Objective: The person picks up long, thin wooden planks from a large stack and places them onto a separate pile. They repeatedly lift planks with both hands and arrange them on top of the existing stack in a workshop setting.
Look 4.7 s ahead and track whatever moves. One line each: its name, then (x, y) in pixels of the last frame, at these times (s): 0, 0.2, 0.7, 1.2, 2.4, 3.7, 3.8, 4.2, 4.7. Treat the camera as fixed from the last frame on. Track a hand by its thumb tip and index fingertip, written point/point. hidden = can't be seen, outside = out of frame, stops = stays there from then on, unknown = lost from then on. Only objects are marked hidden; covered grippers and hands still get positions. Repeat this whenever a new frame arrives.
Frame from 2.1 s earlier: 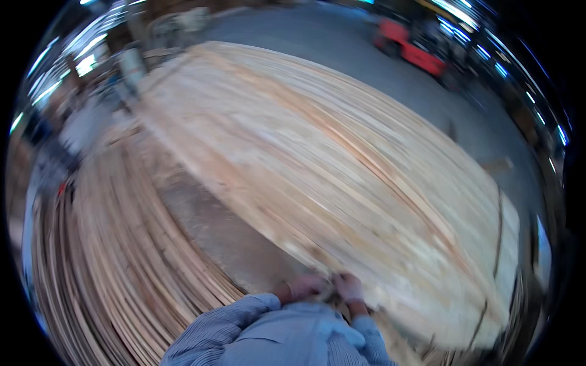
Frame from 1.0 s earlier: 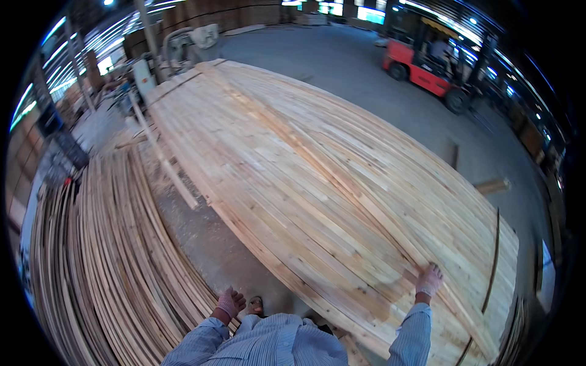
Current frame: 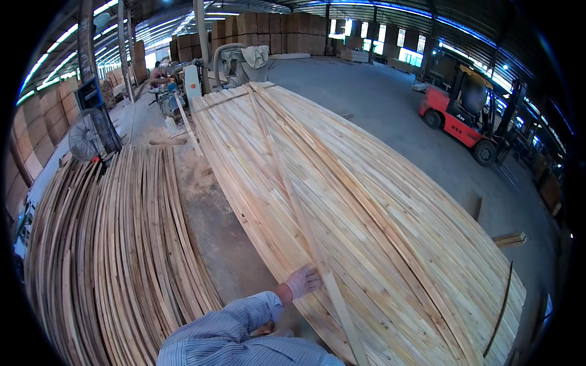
long thin pale wooden plank: (299, 212) (286, 211) (282, 224) (230, 229) (200, 211) (185, 202) (185, 193) (177, 186) (174, 186)
left hand: (310, 264)/(318, 271) (306, 253)/(316, 260) (323, 290)/(323, 293) (302, 299)/(308, 303) (251, 248)/(260, 251) (275, 278)/(279, 285) (264, 263)/(266, 268) (269, 275)/(271, 263) (296, 303)/(299, 309)
right hand: outside outside outside outside outside outside (342, 365)/outside (336, 352)/(344, 357) (305, 324)/(317, 317)

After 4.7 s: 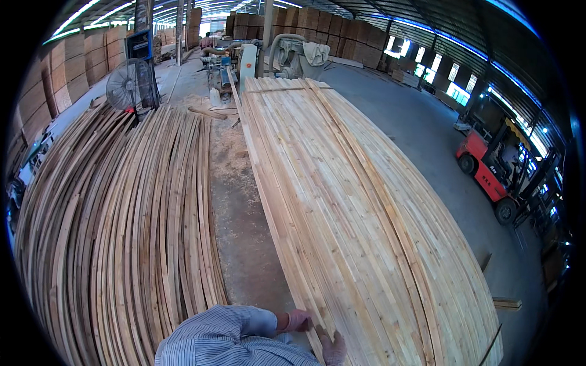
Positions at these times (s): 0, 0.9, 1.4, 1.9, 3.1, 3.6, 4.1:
long thin pale wooden plank: (258, 181) (269, 143) (269, 143) (269, 143) (269, 143) hidden hidden
long thin pale wooden plank: hidden hidden (386, 204) (404, 250) (340, 274) (326, 276) (323, 280)
left hand: (314, 316)/(314, 321) (288, 280)/(285, 285) (245, 309)/(245, 314) (245, 326)/(241, 329) (344, 281)/(348, 288) (329, 277)/(350, 292) (331, 276)/(351, 292)
right hand: (323, 339)/(334, 334) (347, 358)/(349, 355) (413, 347)/(427, 343) (417, 347)/(426, 348) outside outside outside

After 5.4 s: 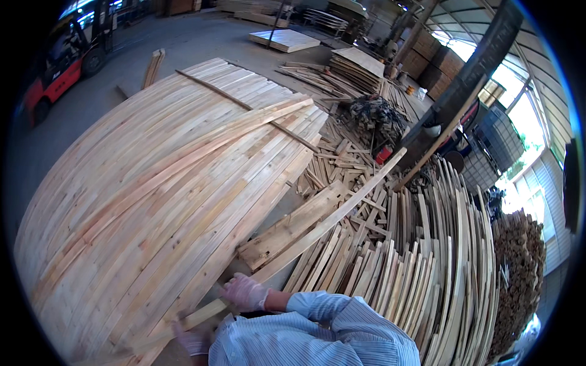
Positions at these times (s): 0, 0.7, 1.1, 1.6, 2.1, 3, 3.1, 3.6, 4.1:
long thin pale wooden plank: (206, 313) (214, 323) (229, 312) (243, 291) (256, 268) (258, 271) (259, 275) (234, 289) (207, 295)
left hand: (172, 318)/(188, 311) (126, 349)/(128, 341) (132, 360)/(132, 343) (122, 342)/(127, 331) (181, 305)/(188, 294) (171, 307)/(179, 300) (175, 308)/(184, 302) (148, 336)/(154, 325) (133, 348)/(132, 342)
right hand: (236, 304)/(225, 291) (275, 290)/(276, 284) (289, 270)/(288, 266) (310, 235)/(310, 228) (343, 190)/(343, 188) (340, 201)/(341, 200) (346, 198)/(345, 196) (314, 212)/(314, 210) (277, 241)/(276, 237)

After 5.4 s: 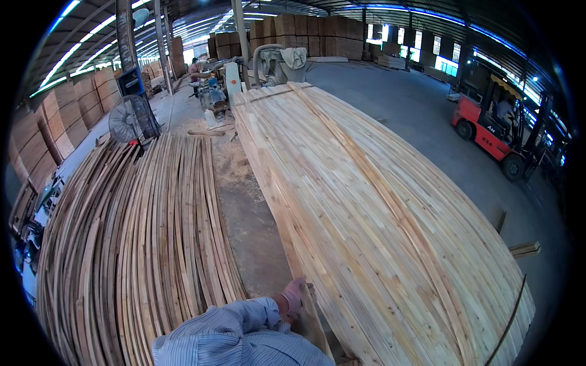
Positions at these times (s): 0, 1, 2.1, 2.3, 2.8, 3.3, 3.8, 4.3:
long thin pale wooden plank: (286, 238) (234, 141) (235, 135) (241, 134) (249, 137) (242, 137) (263, 119) (263, 119)
long thin pale wooden plank: hidden hidden hidden hidden hidden hidden (394, 205) (406, 227)
left hand: (304, 277)/(310, 285) (278, 223)/(285, 225) (282, 216)/(289, 220) (305, 271)/(312, 277) (289, 231)/(295, 235) (271, 207)/(280, 211) (263, 223)/(268, 224) (253, 265)/(256, 274)
right hand: outside (325, 326)/(334, 328) (343, 323)/(354, 330) (331, 284)/(334, 301) (327, 312)/(338, 311) (321, 309)/(327, 312) (379, 308)/(385, 308) (436, 296)/(448, 294)

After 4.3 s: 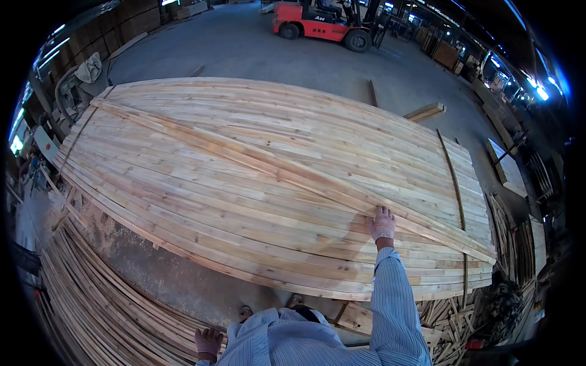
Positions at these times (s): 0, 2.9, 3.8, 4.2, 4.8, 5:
long thin pale wooden plank: (284, 174) (261, 306) (126, 286) (106, 276) (91, 278) (84, 276)
left hand: (196, 327)/(206, 332) (216, 286)/(212, 283) (181, 290)/(191, 284) (151, 271)/(163, 265) (209, 295)/(218, 291) (185, 283)/(192, 280)
right hand: (369, 218)/(380, 207) (362, 347)/(361, 346) (353, 342)/(357, 324) (362, 333)/(366, 321) (318, 334)/(325, 320) (382, 336)/(386, 327)

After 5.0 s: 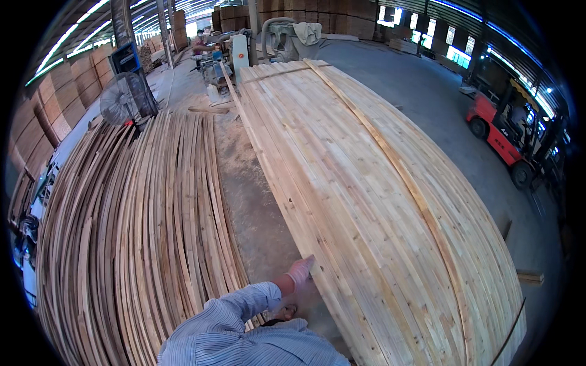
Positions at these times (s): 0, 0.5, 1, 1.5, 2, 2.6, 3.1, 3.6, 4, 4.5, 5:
long thin pale wooden plank: (270, 174) (266, 168) (262, 169) (262, 152) (297, 87) (297, 87) (297, 87) (297, 87) (297, 87) hidden hidden
long thin pale wooden plank: (405, 176) (405, 176) (405, 176) (405, 176) (405, 176) (405, 176) (424, 208) (414, 209) (395, 223) (390, 250) (366, 238)
left hand: (313, 256)/(318, 258) (334, 306)/(336, 308) (332, 283)/(337, 290) (296, 229)/(303, 232) (356, 244)/(350, 231) (376, 250)/(366, 234) (378, 251)/(368, 235) (378, 251)/(368, 236) (379, 250)/(368, 234) (357, 225)/(361, 228) (366, 237)/(373, 241)
right hand: outside (374, 365)/outside (358, 332)/(369, 329) (342, 359)/(348, 355) (360, 347)/(367, 345) (433, 306)/(446, 301) (445, 288)/(459, 283) (436, 292)/(444, 287) (411, 326)/(420, 322) outside outside

